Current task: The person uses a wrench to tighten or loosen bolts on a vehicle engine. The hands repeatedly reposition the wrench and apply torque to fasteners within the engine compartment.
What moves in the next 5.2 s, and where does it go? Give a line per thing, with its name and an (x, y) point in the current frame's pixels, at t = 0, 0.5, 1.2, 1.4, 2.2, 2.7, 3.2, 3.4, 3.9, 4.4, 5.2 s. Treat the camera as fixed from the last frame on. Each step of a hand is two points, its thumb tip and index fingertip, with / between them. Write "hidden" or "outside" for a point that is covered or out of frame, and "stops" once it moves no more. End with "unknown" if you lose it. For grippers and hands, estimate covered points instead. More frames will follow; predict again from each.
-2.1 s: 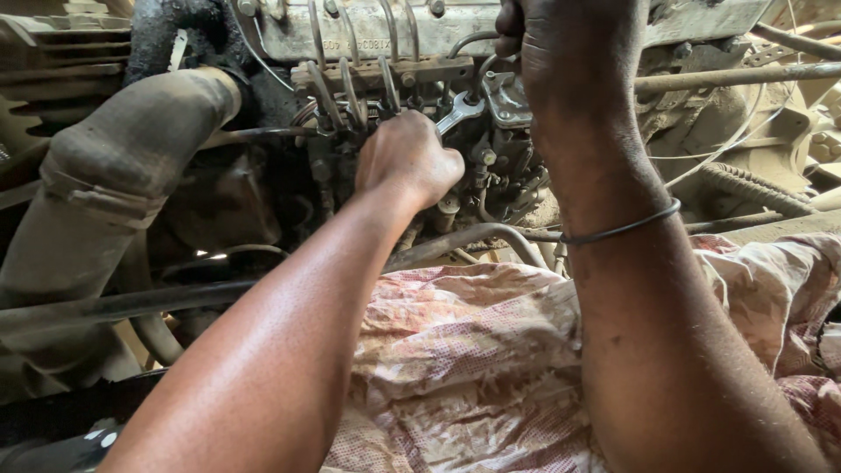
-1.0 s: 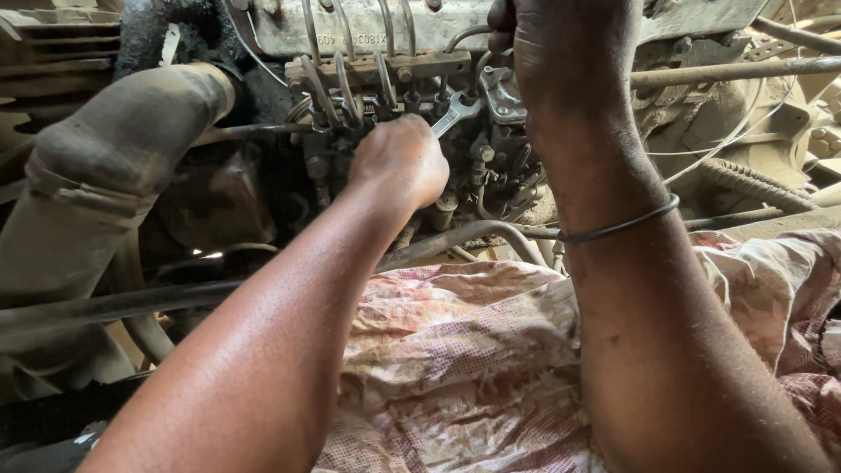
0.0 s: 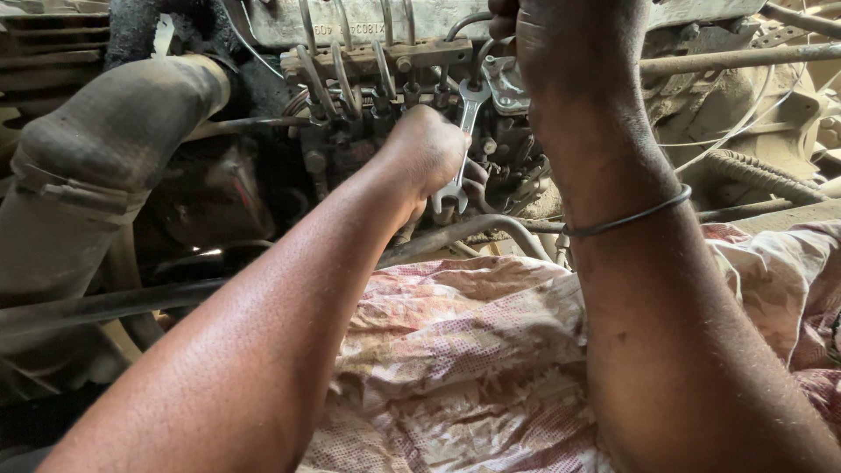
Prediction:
silver open-ended wrench: (464, 142) (491, 145) (506, 138) (514, 119) (493, 125) (511, 114) (508, 109) (496, 114) (468, 126) (430, 112) (479, 107)
left hand: (471, 138)/(477, 158) (481, 144)/(514, 128) (503, 156)/(515, 153) (517, 157)/(516, 165) (534, 173)/(519, 177) (533, 159)/(525, 135) (524, 109)/(536, 90) (493, 149)/(509, 113) (454, 194)/(467, 164) (395, 149)/(397, 156) (471, 113)/(479, 144)
right hand: outside outside outside outside outside outside outside outside outside outside (474, 107)/(482, 137)

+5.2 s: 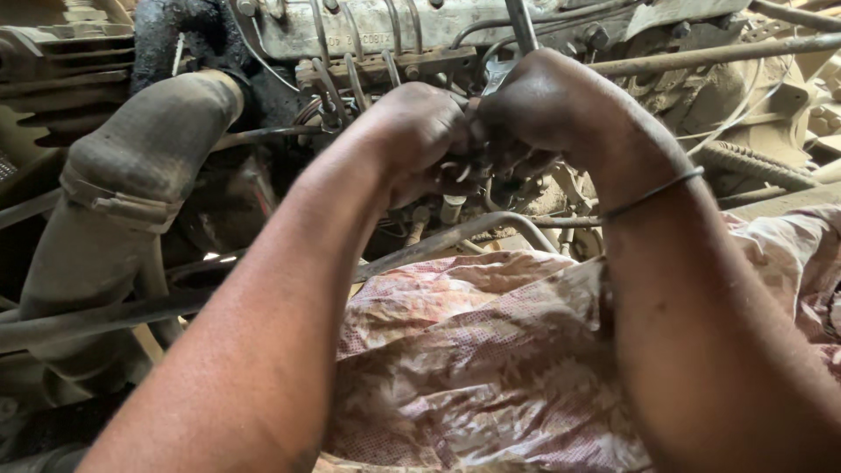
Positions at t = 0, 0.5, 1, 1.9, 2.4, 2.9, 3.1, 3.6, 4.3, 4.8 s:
silver open-ended wrench: (481, 112) (517, 144) (537, 101) (549, 60) (532, 65) (531, 59) (530, 57) (528, 51) (537, 49) (527, 51)
left hand: (474, 117)/(483, 146) (457, 194)/(464, 200) (452, 205)/(452, 200) (457, 205)/(454, 194) (472, 175)/(455, 128) (479, 187)/(467, 157) (481, 195)/(470, 168) (475, 197)/(465, 176) stops
right hand: (476, 112)/(484, 140) (507, 141)/(516, 150) (561, 104)/(559, 96) (566, 44)/(567, 43) (574, 11)/(576, 29) unknown

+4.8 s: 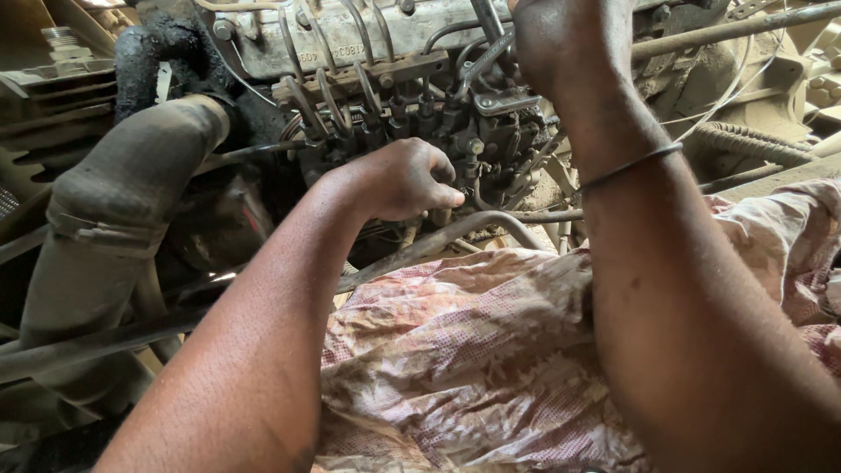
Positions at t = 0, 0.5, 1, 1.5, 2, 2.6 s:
silver open-ended wrench: (499, 46) (495, 70) (401, 123) (440, 94) (476, 67) (504, 49)
left hand: (460, 203)/(448, 180) (458, 206)/(445, 182) (463, 211)/(441, 185) (460, 209)/(443, 180) (459, 211)/(445, 204) (461, 211)/(444, 205)
right hand: outside/(528, 7) (510, 38)/(527, 31) (362, 141)/(380, 140) (375, 135)/(382, 114) (495, 14)/(499, 21) outside

